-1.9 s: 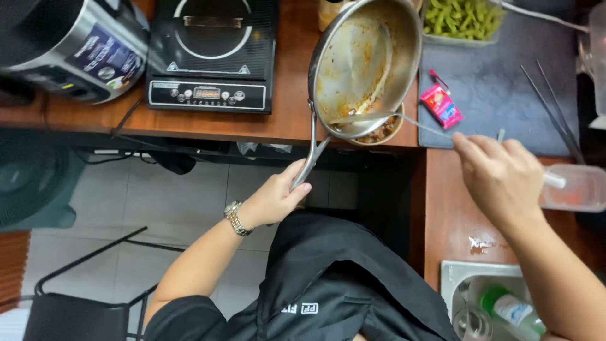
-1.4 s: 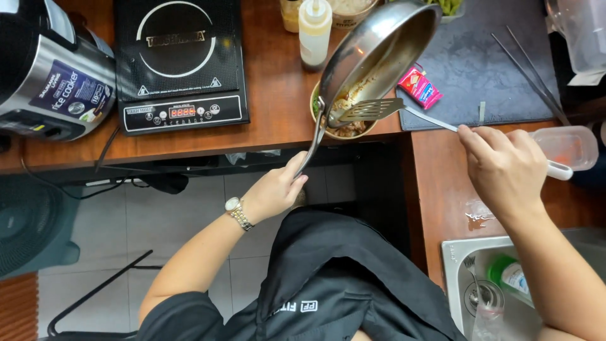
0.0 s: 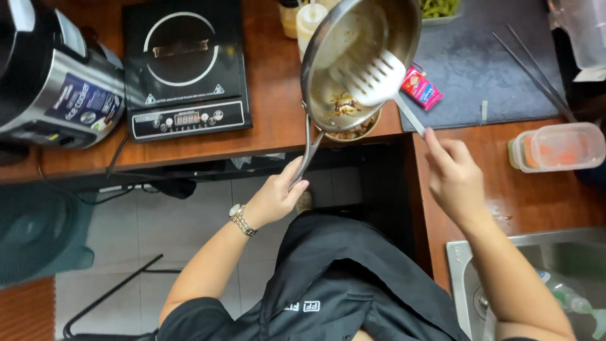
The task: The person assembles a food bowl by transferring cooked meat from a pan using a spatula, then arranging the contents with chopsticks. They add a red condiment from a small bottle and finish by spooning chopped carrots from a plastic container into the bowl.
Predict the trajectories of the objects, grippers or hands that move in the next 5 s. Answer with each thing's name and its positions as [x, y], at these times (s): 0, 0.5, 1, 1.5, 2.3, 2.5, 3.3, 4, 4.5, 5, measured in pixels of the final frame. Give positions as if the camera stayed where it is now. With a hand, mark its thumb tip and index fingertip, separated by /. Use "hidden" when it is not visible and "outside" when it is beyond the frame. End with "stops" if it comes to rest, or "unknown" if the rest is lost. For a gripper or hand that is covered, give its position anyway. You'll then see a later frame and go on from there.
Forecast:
stainless steel frying pan: [361, 59] [379, 56] [384, 58] [396, 81] [382, 62] [375, 61] [373, 72] [388, 96] [374, 98] [368, 101]
slotted metal spatula with white handle: [402, 106] [436, 100] [432, 109] [411, 135] [405, 132] [403, 143] [389, 143] [424, 111] [415, 104] [408, 113]
left hand: [304, 183]/[305, 156] [308, 181]/[310, 154] [313, 183]/[314, 155] [307, 187]/[311, 162] [310, 183]/[309, 157] [308, 182]/[307, 157] [307, 187]/[307, 162] [298, 194]/[302, 172] [287, 197]/[291, 176] [284, 198]/[289, 177]
right hand: [434, 153]/[427, 134] [449, 150]/[452, 130] [441, 159]/[444, 137] [450, 183]/[440, 156] [428, 171]/[419, 150] [434, 184]/[424, 166] [409, 182]/[403, 162] [465, 130]/[442, 117] [454, 121]/[435, 110] [460, 134]/[440, 121]

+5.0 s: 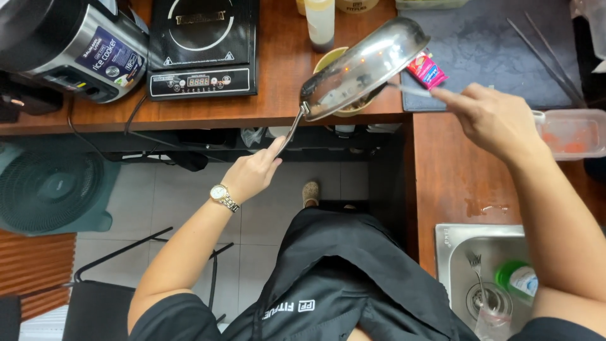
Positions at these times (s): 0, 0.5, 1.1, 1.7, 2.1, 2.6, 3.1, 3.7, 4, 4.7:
stainless steel frying pan: [365, 68] [365, 75] [335, 62] [295, 31] outside outside [452, 144] outside outside outside
slotted metal spatula with white handle: [409, 90] [409, 87] [400, 89] [405, 111] [414, 122] [413, 125] [414, 210] outside stops
left hand: [277, 160]/[282, 138] [275, 162]/[280, 142] [261, 145]/[266, 124] [261, 139]/[268, 114] [244, 125]/[247, 97] [236, 130]/[241, 101] [314, 201]/[333, 188] [457, 338]/[457, 329] [461, 322]/[459, 311] [468, 309]/[487, 301]
right hand: [455, 107]/[435, 92] [444, 102]/[421, 89] [428, 113]/[411, 93] [419, 154]/[414, 129] [404, 165]/[403, 143] [400, 166]/[403, 144] [411, 273]/[424, 244] outside outside outside

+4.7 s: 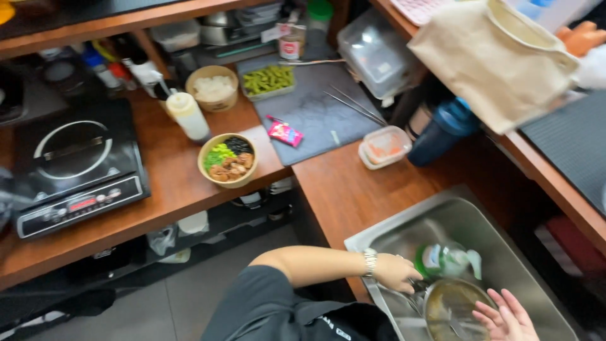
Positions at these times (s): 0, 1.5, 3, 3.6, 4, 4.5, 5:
stainless steel frying pan: [459, 313] hidden hidden [370, 255] stops
long metal chopstick-like tongs: [358, 106] [366, 113] [284, 163] [289, 160] [292, 154] [291, 151] [307, 147]
left hand: [413, 293]/[424, 279] [207, 158]/[209, 155] [204, 181]/[195, 170] [198, 182]/[192, 171] [201, 178]/[195, 168] [205, 175]/[199, 164] [206, 175]/[200, 165]
right hand: [503, 308]/[504, 290] [363, 113]/[364, 101] [278, 162]/[277, 157] [273, 152]/[273, 149] [278, 149]/[274, 149] [276, 144]/[273, 145] [290, 140]/[294, 140]

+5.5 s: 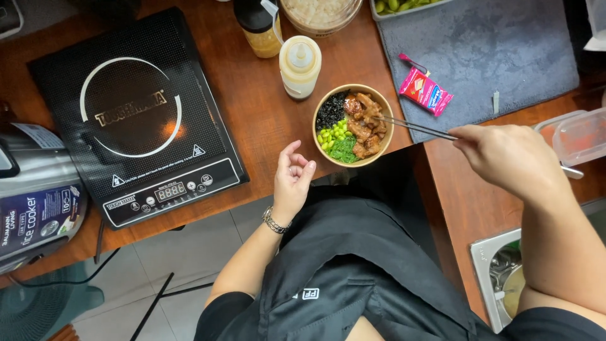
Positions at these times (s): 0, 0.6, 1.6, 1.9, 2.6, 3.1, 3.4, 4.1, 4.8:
long metal chopstick-like tongs: [473, 142] [478, 139] [474, 134] [470, 141] [472, 138] [466, 129] [464, 130] [468, 157] [459, 163]
right hand: [460, 143]/[456, 133] [461, 137]/[456, 126] [455, 134]/[448, 125] [449, 141]/[448, 131] [451, 138]/[446, 124] [443, 131]/[437, 116] [452, 129]/[445, 125] [461, 152]/[451, 145] [453, 160]/[457, 178]

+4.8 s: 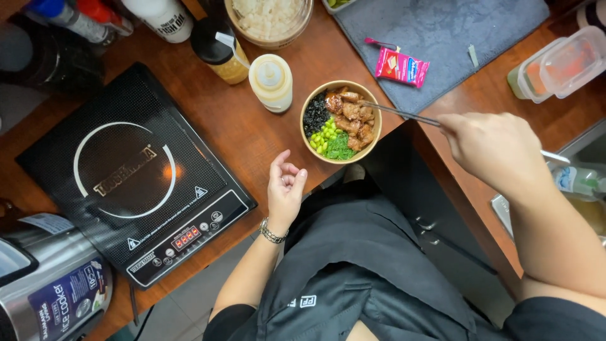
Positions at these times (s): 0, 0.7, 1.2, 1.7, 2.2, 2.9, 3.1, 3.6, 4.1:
long metal chopstick-like tongs: [459, 128] [474, 139] [471, 94] [448, 58] [467, 77] [423, 164] [468, 179] [450, 167] [433, 156]
left hand: [303, 173]/[289, 154] [315, 169]/[301, 150] [307, 170]/[292, 151] [298, 171]/[283, 153] [303, 169]/[288, 150] [360, 181]/[362, 163] [409, 210]/[411, 173] [469, 217]/[475, 208] [430, 199]/[430, 188]
right hand: [452, 126]/[462, 143] [460, 135]/[466, 151] [457, 99]/[444, 107] [443, 63]/[450, 74] [457, 84]/[462, 89] [422, 166]/[420, 159] [452, 186]/[453, 170] unknown

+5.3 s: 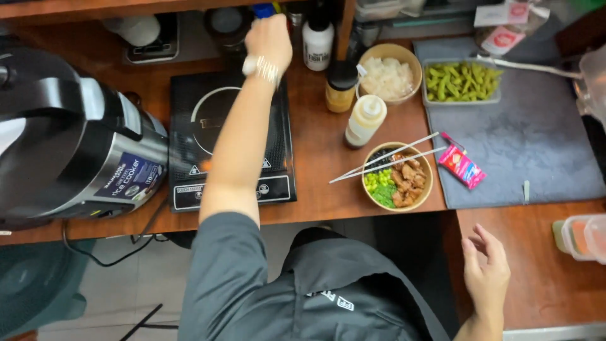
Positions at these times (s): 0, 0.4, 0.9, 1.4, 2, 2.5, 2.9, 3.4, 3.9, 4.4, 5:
small condiment bottle: hidden hidden [347, 152] [414, 254] [437, 250] [445, 194] [430, 194] [433, 192] [429, 182] [435, 186] [453, 172]
red bottle cap: hidden hidden [356, 149] [431, 262] [441, 245] [415, 198] [384, 205] [379, 207] [378, 208] [372, 207] [370, 208]
left hand: [276, 42]/[283, 40] [282, 34]/[286, 23] [318, 163]/[312, 147] [426, 248]/[400, 241] [437, 244]/[419, 227] [395, 170]/[397, 185] [366, 181]/[375, 192] [362, 187]/[369, 197] [360, 189]/[368, 199] [356, 192]/[362, 200] [356, 191]/[361, 200]
right hand: [469, 242]/[476, 228] [481, 269]/[489, 258] [399, 250]/[406, 221] [390, 262]/[393, 252] [417, 247]/[420, 224] [443, 184]/[438, 178] [430, 182]/[420, 180] [441, 179]/[430, 177] [431, 168]/[422, 166] [439, 170]/[431, 169] [453, 161]/[445, 164]

